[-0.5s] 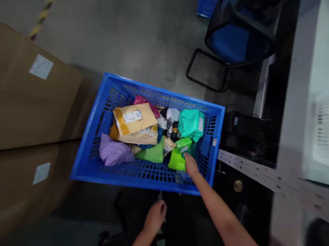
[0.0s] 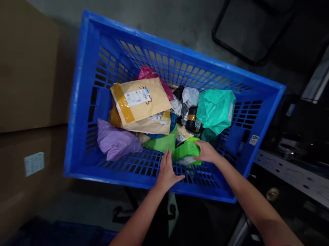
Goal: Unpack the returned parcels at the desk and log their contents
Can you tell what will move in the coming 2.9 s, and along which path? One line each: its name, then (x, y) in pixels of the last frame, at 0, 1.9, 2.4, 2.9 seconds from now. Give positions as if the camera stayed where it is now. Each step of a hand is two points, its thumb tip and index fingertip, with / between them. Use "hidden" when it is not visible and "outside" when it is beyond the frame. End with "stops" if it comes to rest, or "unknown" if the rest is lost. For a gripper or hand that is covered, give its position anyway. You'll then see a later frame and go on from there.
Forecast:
small green boxy parcel: (187, 150) hidden outside hidden

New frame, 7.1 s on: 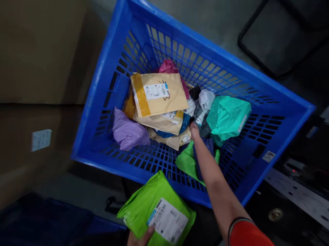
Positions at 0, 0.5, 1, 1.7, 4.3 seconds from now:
lime green mailer bag: (157, 212) hidden hidden (138, 201) hidden
black parcel with clear zip bag: (199, 120) (196, 126) (193, 133) outside hidden

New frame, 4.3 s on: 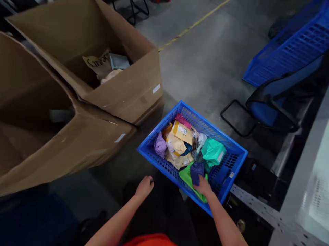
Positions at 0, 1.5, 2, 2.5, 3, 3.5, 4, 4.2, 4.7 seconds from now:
purple mailer bag: (160, 146) (186, 168) (191, 181) (194, 181) (184, 173) (180, 176) (195, 206) outside outside
small brown cardboard box: hidden (171, 130) (174, 131) (188, 153) (213, 197) (194, 208) (196, 145) stops
left hand: (155, 180)/(154, 179) (182, 179)/(185, 178) (191, 195)/(191, 194) (191, 196)/(191, 196) (175, 180)/(176, 181) (170, 172)/(168, 173) (190, 204)/(181, 201) outside outside
right hand: (190, 178)/(196, 167) (179, 141)/(181, 139) (174, 132)/(173, 134) unknown

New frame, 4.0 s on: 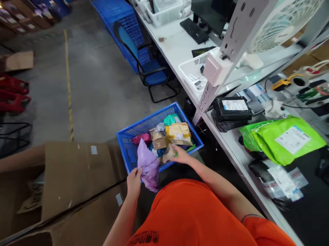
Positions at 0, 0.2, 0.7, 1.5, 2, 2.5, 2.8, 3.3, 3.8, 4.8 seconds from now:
purple mailer bag: (148, 164) (166, 152) (218, 158) (268, 218) outside outside outside outside outside outside
left hand: (142, 168)/(141, 172) (162, 157)/(162, 157) (190, 149)/(183, 137) (223, 177)/(219, 162) (277, 220)/(267, 193) outside outside/(327, 198) (326, 225)/(326, 211) (314, 219)/(322, 212) (316, 216)/(314, 218)
right hand: (169, 160)/(170, 145) (171, 180)/(172, 149) (217, 155)/(218, 143) (248, 207)/(252, 195) outside/(295, 243) outside outside outside outside outside

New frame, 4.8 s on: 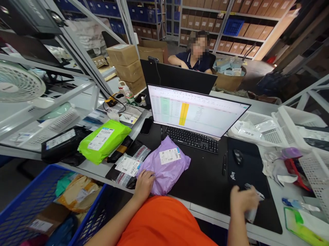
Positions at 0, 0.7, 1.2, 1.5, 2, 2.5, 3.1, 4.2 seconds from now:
purple mailer bag: (164, 165) (164, 164) (164, 164) (164, 164) (168, 163) (165, 169) (166, 175) (171, 164)
left hand: (152, 178)/(157, 179) (150, 177)/(154, 178) (149, 178)/(154, 178) (150, 177)/(154, 177) (161, 176)/(166, 176) (159, 189)/(157, 194) (152, 195)/(148, 195) (146, 164)/(153, 159)
right hand: (235, 184)/(242, 180) (205, 152)/(206, 148) (204, 152)/(205, 146) (205, 153)/(207, 146) (173, 178)/(167, 172) (160, 198)/(159, 192) (185, 189)/(188, 186) (195, 167)/(194, 163)

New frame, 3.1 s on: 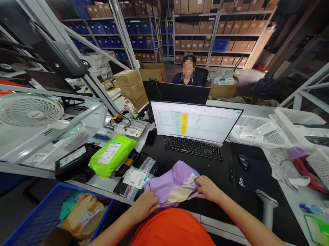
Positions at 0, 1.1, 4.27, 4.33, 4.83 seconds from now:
purple mailer bag: (173, 184) (177, 172) (175, 173) (175, 173) (178, 172)
left hand: (161, 206)/(157, 207) (153, 174)/(160, 170) (161, 158)/(162, 155) (163, 159)/(165, 157) (175, 176)/(175, 168)
right hand: (193, 199)/(196, 196) (201, 175)/(200, 171) (200, 243)/(197, 236) (202, 243)/(198, 236) (229, 224)/(221, 217)

